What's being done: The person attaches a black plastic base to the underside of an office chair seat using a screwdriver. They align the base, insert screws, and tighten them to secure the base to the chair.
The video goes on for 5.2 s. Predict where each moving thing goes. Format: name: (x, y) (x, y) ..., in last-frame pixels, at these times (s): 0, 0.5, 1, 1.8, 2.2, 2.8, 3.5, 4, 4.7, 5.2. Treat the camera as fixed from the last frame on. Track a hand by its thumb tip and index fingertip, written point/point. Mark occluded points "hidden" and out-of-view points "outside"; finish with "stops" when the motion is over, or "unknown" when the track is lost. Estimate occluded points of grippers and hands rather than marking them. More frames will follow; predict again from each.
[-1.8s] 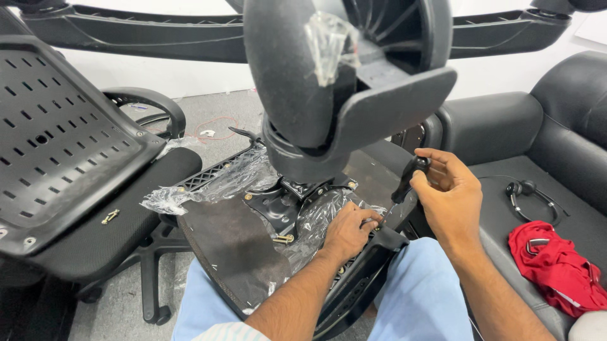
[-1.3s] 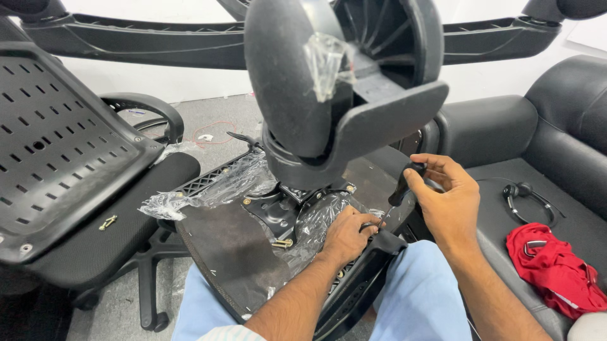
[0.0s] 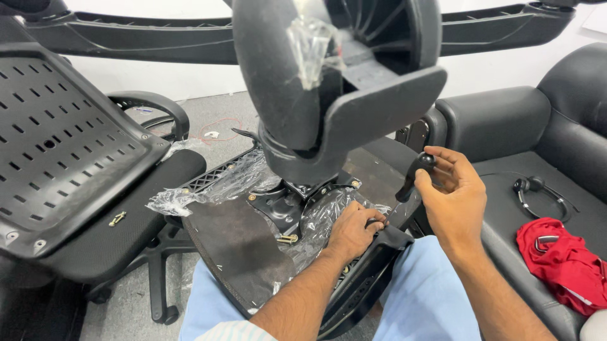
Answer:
right hand: (418, 171)/(427, 150) (418, 170)/(423, 151) (423, 168)/(431, 151) (411, 164)/(420, 154) (413, 168)/(423, 152) (410, 167)/(422, 154) (412, 167)/(419, 147) (409, 166)/(422, 152) (411, 167)/(420, 149) (404, 166)/(414, 147)

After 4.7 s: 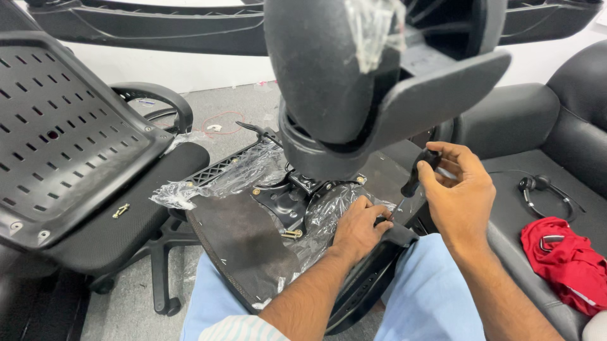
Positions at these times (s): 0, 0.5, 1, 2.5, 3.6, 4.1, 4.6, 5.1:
black-handled screwdriver: (415, 179) (410, 178) (409, 179) (408, 183) (409, 184) (421, 182) (428, 191) (438, 197)
right hand: (421, 164)/(431, 145) (414, 163)/(424, 143) (412, 155)/(429, 146) (421, 156)/(432, 152) (417, 161)/(430, 148) (435, 153)/(447, 145) (436, 162)/(444, 139) (440, 165)/(445, 142)

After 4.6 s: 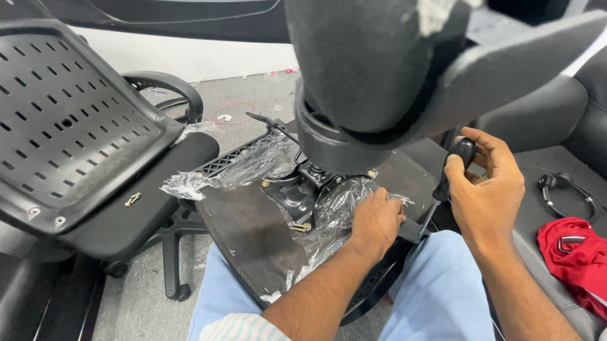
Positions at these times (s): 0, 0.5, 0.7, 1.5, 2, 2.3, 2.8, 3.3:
black-handled screwdriver: (445, 186) (455, 192) (439, 205) (417, 211) (412, 210) (410, 208) stops
left hand: (404, 220)/(398, 215) (394, 219)/(399, 216) (390, 219)/(396, 217) (390, 218)/(396, 213) (395, 246)/(393, 206) (390, 255)/(392, 209) stops
right hand: (454, 156)/(464, 132) (458, 158)/(464, 136) (460, 166)/(455, 150) (400, 214)/(408, 217) (398, 213)/(410, 213) (399, 212)/(406, 208) stops

